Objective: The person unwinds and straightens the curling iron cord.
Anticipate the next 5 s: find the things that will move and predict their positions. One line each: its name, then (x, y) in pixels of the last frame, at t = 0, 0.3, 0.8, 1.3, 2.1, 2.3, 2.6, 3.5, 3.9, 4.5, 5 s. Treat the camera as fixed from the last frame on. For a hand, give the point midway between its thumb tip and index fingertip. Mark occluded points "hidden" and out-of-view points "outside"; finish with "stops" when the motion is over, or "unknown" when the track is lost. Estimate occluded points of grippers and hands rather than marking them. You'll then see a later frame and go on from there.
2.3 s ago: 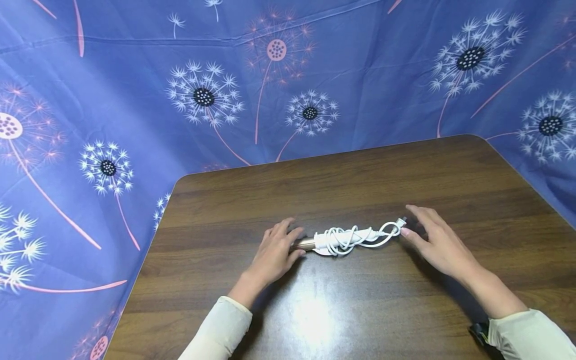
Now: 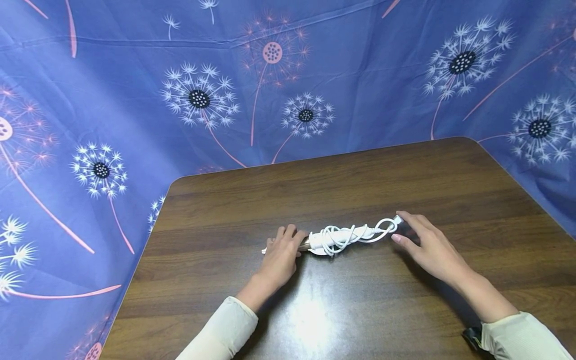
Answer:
white and gold curling iron with cord: (322, 240) (321, 239) (321, 239) (322, 237) (324, 233) (324, 232) (323, 231) (324, 230) (326, 230) stops
left hand: (307, 246) (307, 246) (307, 246) (308, 246) (309, 241) (309, 241) (309, 241) (309, 241) (313, 241) stops
right hand: (403, 225) (402, 220) (400, 215) (401, 212) (405, 202) (405, 202) (402, 201) (403, 198) (405, 197) stops

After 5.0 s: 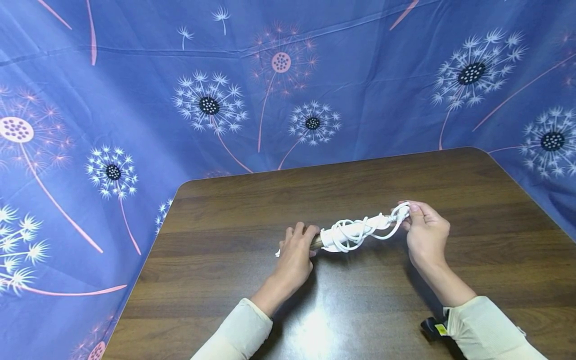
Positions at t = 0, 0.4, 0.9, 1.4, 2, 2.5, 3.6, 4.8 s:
white and gold curling iron with cord: (333, 236) (331, 233) (328, 230) (327, 228) (326, 226) stops
left hand: (321, 246) (317, 246) (315, 242) (314, 240) (314, 238) (316, 237) stops
right hand: (414, 203) (409, 201) (403, 201) (392, 203) (394, 199) (404, 195) (408, 190) (401, 187)

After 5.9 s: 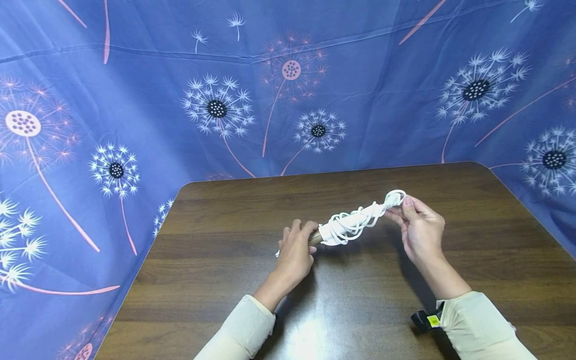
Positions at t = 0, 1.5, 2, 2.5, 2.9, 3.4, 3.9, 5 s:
right hand: (409, 196) (406, 194) (402, 191) (402, 196) (401, 202) (389, 214) (377, 227) (375, 244)

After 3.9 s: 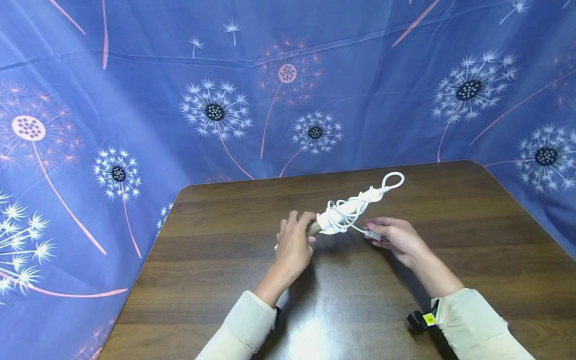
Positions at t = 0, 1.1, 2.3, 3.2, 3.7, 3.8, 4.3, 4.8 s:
white and gold curling iron with cord: (329, 218) (331, 218) (316, 231) (301, 229) (294, 230) (293, 229) (290, 231) (284, 223)
left hand: (319, 232) (321, 231) (303, 243) (287, 240) (280, 239) (278, 238) (274, 239) (270, 236)
right hand: (373, 225) (371, 242) (416, 208) (460, 187) (484, 173) (488, 173) (496, 171) (499, 181)

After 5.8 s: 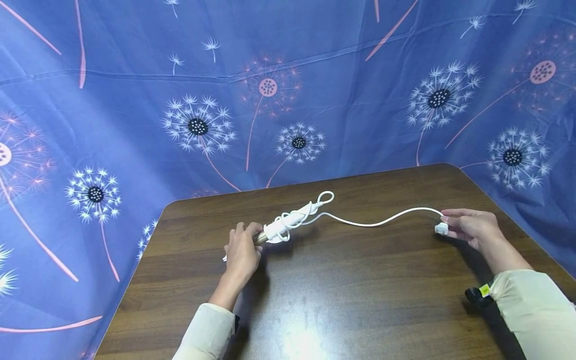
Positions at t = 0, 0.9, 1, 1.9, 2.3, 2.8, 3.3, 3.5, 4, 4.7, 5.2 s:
right hand: (450, 219) (455, 226) (457, 224) (435, 203) (404, 211) (379, 210) (363, 209) (355, 210) (340, 214) (348, 210) (359, 187)

